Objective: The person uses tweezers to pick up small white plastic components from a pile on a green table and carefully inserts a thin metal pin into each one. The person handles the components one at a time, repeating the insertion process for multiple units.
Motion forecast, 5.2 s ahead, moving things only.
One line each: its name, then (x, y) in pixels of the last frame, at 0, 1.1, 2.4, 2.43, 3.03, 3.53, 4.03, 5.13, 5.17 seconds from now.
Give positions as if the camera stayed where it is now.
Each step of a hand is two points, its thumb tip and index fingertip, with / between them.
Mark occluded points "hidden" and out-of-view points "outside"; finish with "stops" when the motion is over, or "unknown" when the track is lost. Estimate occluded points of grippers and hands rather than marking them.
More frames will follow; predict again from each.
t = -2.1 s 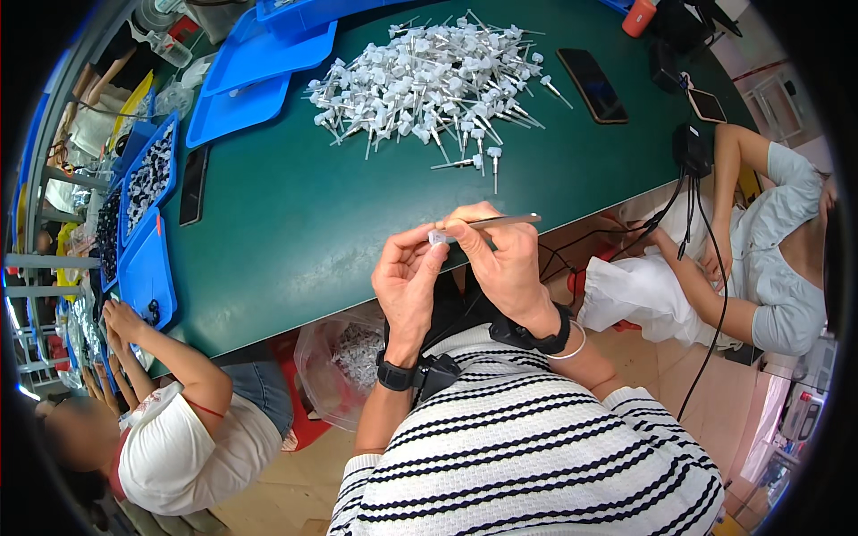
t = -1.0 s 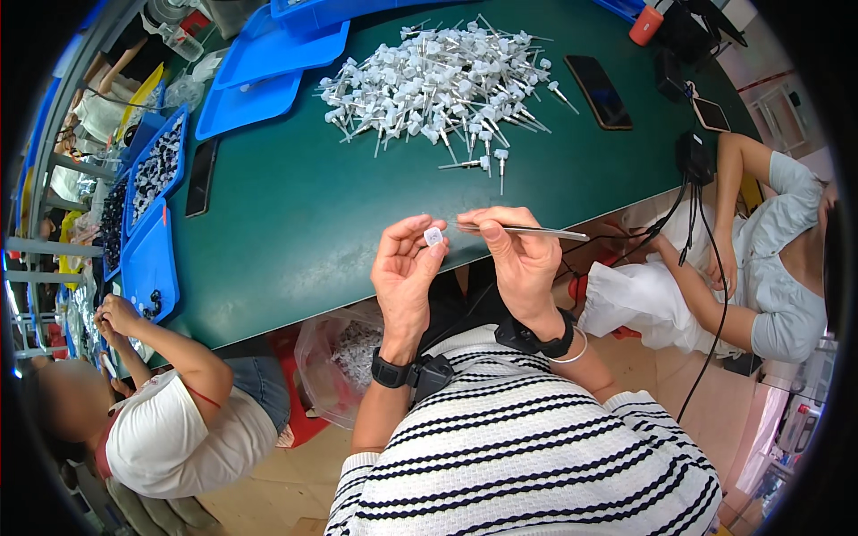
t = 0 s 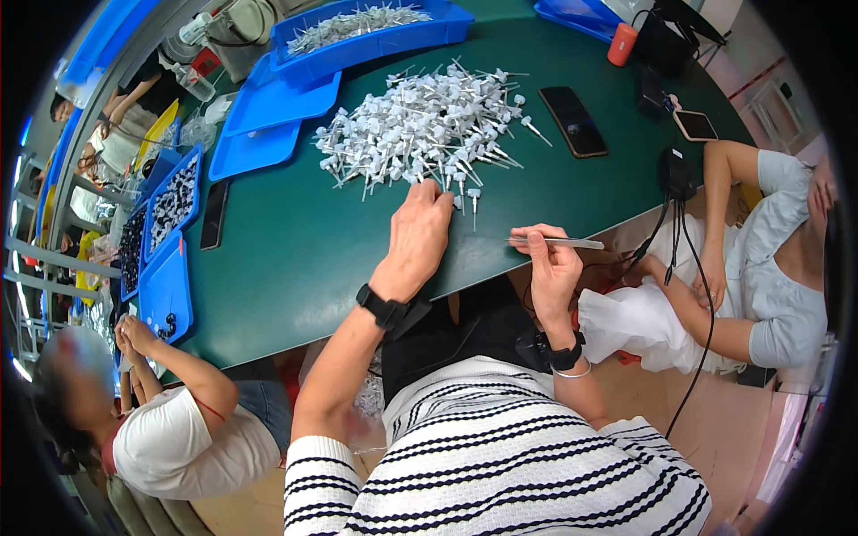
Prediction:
metal tweezers: (558, 243) (490, 263) (484, 263) stops
white plastic component with pin: (457, 202) (422, 267) stops
left hand: (446, 209)/(450, 200) (416, 273)/(419, 261) (426, 279)/(422, 261) stops
right hand: (532, 232)/(525, 228) (457, 260)/(451, 253) (445, 259)/(440, 257) (444, 260)/(439, 257) (440, 261)/(437, 259) (438, 261)/(436, 261) (438, 260)/(439, 263) (440, 258)/(437, 256) (439, 258)/(437, 256)

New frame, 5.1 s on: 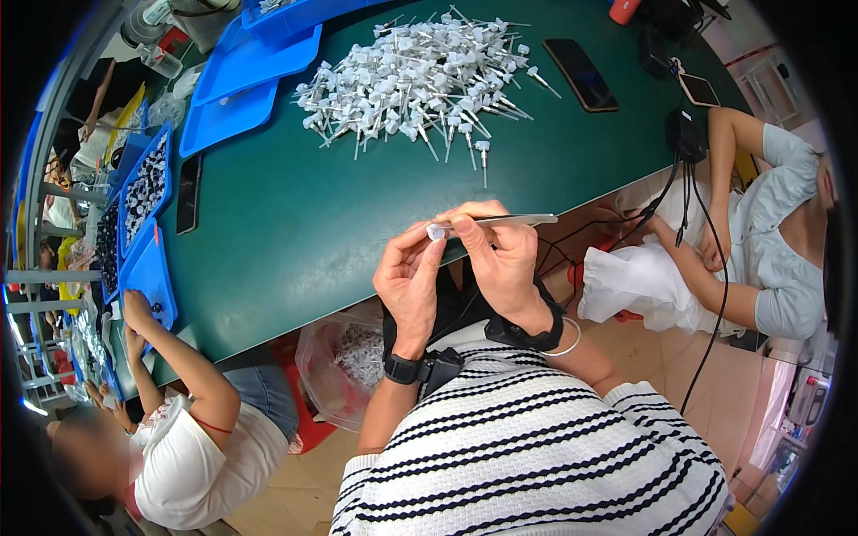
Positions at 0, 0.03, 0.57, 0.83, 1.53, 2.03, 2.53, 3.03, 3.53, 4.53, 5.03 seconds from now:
metal tweezers: (503, 221) (503, 220) (507, 215) (508, 209) (506, 209) (507, 211) (505, 213) (485, 219) (565, 193) (547, 170) (551, 165)
white plastic component with pin: (483, 149) (483, 149) (483, 149) (483, 149) (483, 149) (483, 149) (483, 149) (483, 149) (483, 149) (483, 149) (458, 182)
left hand: (438, 241)/(425, 224) (439, 242)/(426, 224) (438, 245)/(427, 226) (440, 243)/(427, 225) (441, 245)/(428, 226) (440, 246)/(429, 229) (439, 245)/(429, 229) (436, 244)/(425, 226) (436, 235)/(433, 216) (448, 178)/(441, 175) (462, 154)/(449, 146)
right hand: (455, 219)/(450, 217) (454, 219)/(450, 217) (467, 211)/(460, 209) (474, 208)/(463, 204) (469, 208)/(461, 206) (469, 209)/(464, 210) (466, 212)/(462, 214) (446, 220)/(450, 223) (509, 190)/(504, 187) (520, 168)/(516, 171) (526, 165)/(522, 167)

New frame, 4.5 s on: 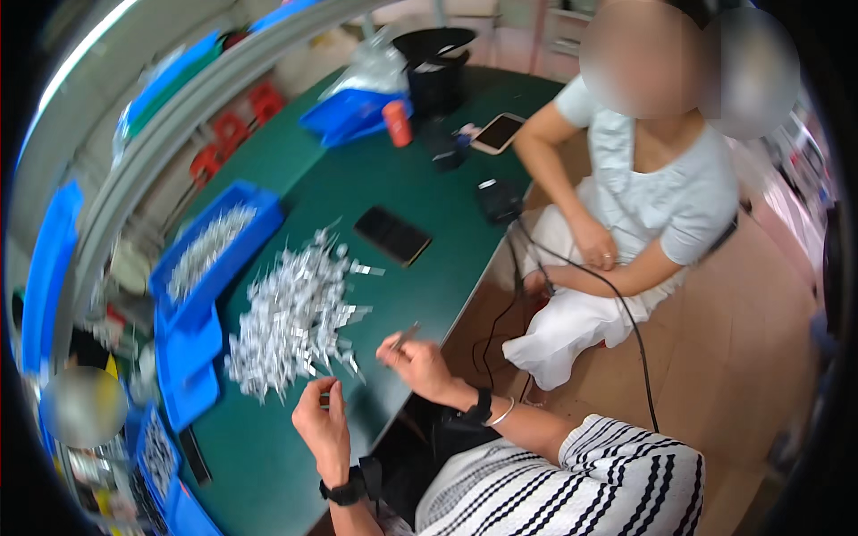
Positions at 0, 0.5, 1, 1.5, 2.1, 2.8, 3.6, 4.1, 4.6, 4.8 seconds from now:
metal tweezers: (404, 336) (403, 331) (367, 398) (372, 392) stops
white plastic component with pin: (350, 360) (343, 395) (336, 430) (342, 420) stops
left hand: (338, 391)/(334, 391) (346, 361)/(334, 362) (348, 434)/(332, 417) (351, 424)/(346, 412) stops
right hand: (381, 352)/(384, 352) (383, 347)/(386, 347) (349, 406)/(344, 403) stops

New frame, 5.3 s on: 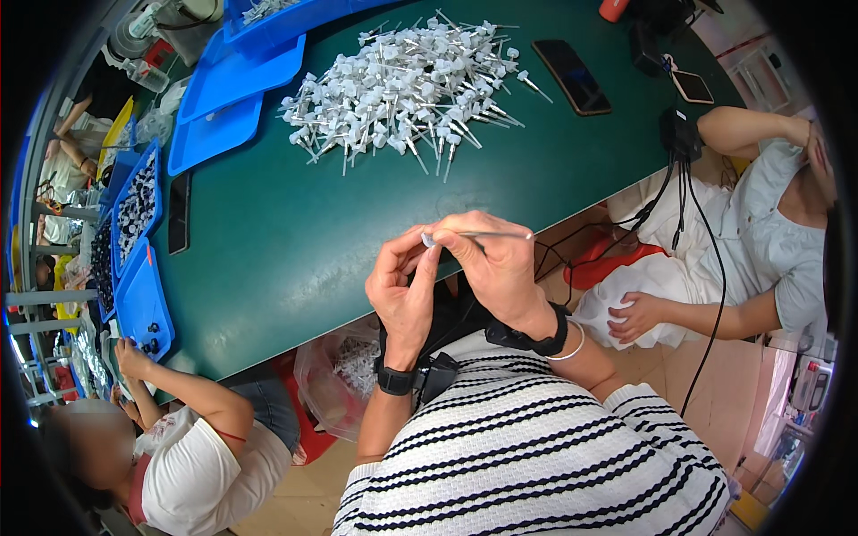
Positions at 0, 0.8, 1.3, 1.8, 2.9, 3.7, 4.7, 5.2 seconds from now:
metal tweezers: (488, 234) (499, 224) (501, 225) (504, 224) (512, 228) (516, 222) (506, 227) (524, 198)
white plastic component with pin: (428, 240) (428, 239) (428, 241) (429, 239) (439, 239) (441, 240) (432, 238) (414, 251)
left hand: (434, 249)/(422, 230) (433, 248)/(418, 234) (433, 252)/(418, 234) (434, 252)/(420, 232) (441, 249)/(433, 233) (446, 252)/(434, 231) (436, 248)/(424, 226) (415, 248)/(418, 239)
right hand: (439, 232)/(441, 230) (457, 222)/(446, 220) (460, 222)/(449, 221) (462, 221)/(452, 220) (473, 222)/(460, 221) (475, 218)/(467, 221) (456, 226)/(457, 223) (490, 197)/(485, 199)

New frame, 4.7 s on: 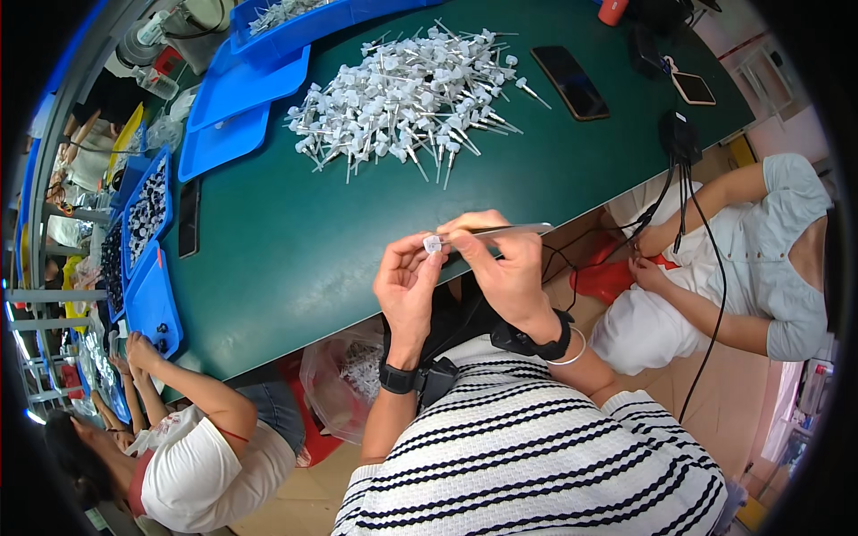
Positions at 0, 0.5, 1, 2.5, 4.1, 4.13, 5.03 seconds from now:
metal tweezers: (501, 232) (521, 204) (517, 208) (493, 223) (531, 207) (538, 204) (557, 232)
white plastic component with pin: (432, 244) (414, 257) hidden hidden hidden hidden hidden
white plastic component with pin: hidden hidden hidden hidden (357, 159) (371, 163) (476, 230)
left hand: (435, 253)/(424, 233) (415, 253)/(418, 245) (350, 385)/(334, 377) (386, 175)/(377, 182) (363, 168)/(372, 157) (377, 180)/(384, 167) (474, 245)/(474, 222)
right hand: (451, 232)/(454, 229) (488, 203)/(483, 205) (492, 205)/(485, 208) (472, 230)/(468, 233) (502, 207)/(493, 212) (505, 205)/(495, 209) (520, 225)/(509, 216)

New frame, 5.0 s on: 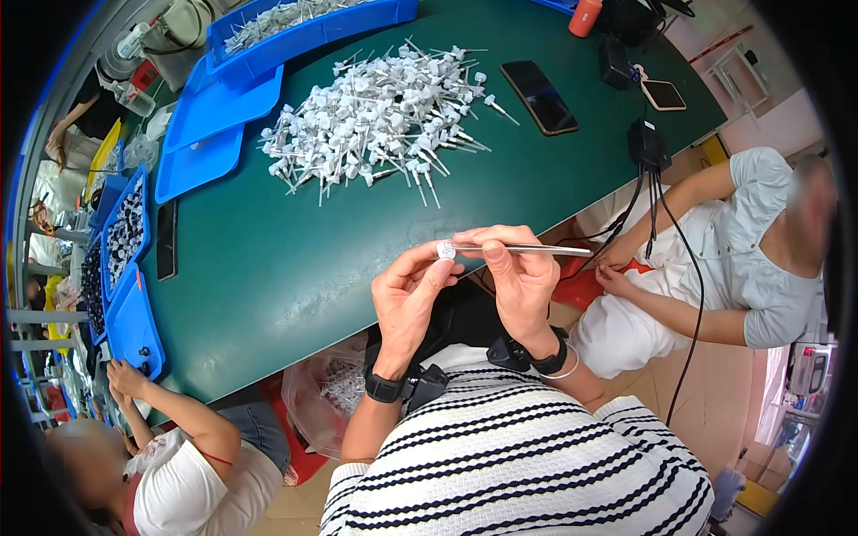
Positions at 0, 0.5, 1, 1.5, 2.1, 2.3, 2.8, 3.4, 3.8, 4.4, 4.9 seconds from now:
metal tweezers: (524, 249) (519, 247) (520, 246) (524, 249) (521, 253) (520, 250) (519, 246) (514, 248) (478, 251) (515, 238) (504, 241)
white plastic component with pin: (446, 249) (443, 248) (445, 250) (446, 253) (447, 255) (446, 251) (445, 251) (444, 253) (420, 263) (421, 250) (429, 251)
right hand: (488, 244)/(477, 235) (482, 243)/(471, 234) (481, 241)/(471, 232) (483, 242)/(475, 232) (485, 248)/(475, 241) (483, 243)/(474, 235) (482, 241)/(473, 236) (470, 242)/(463, 238) (447, 249)/(443, 246) (476, 234)/(465, 226) (463, 237)/(456, 231)

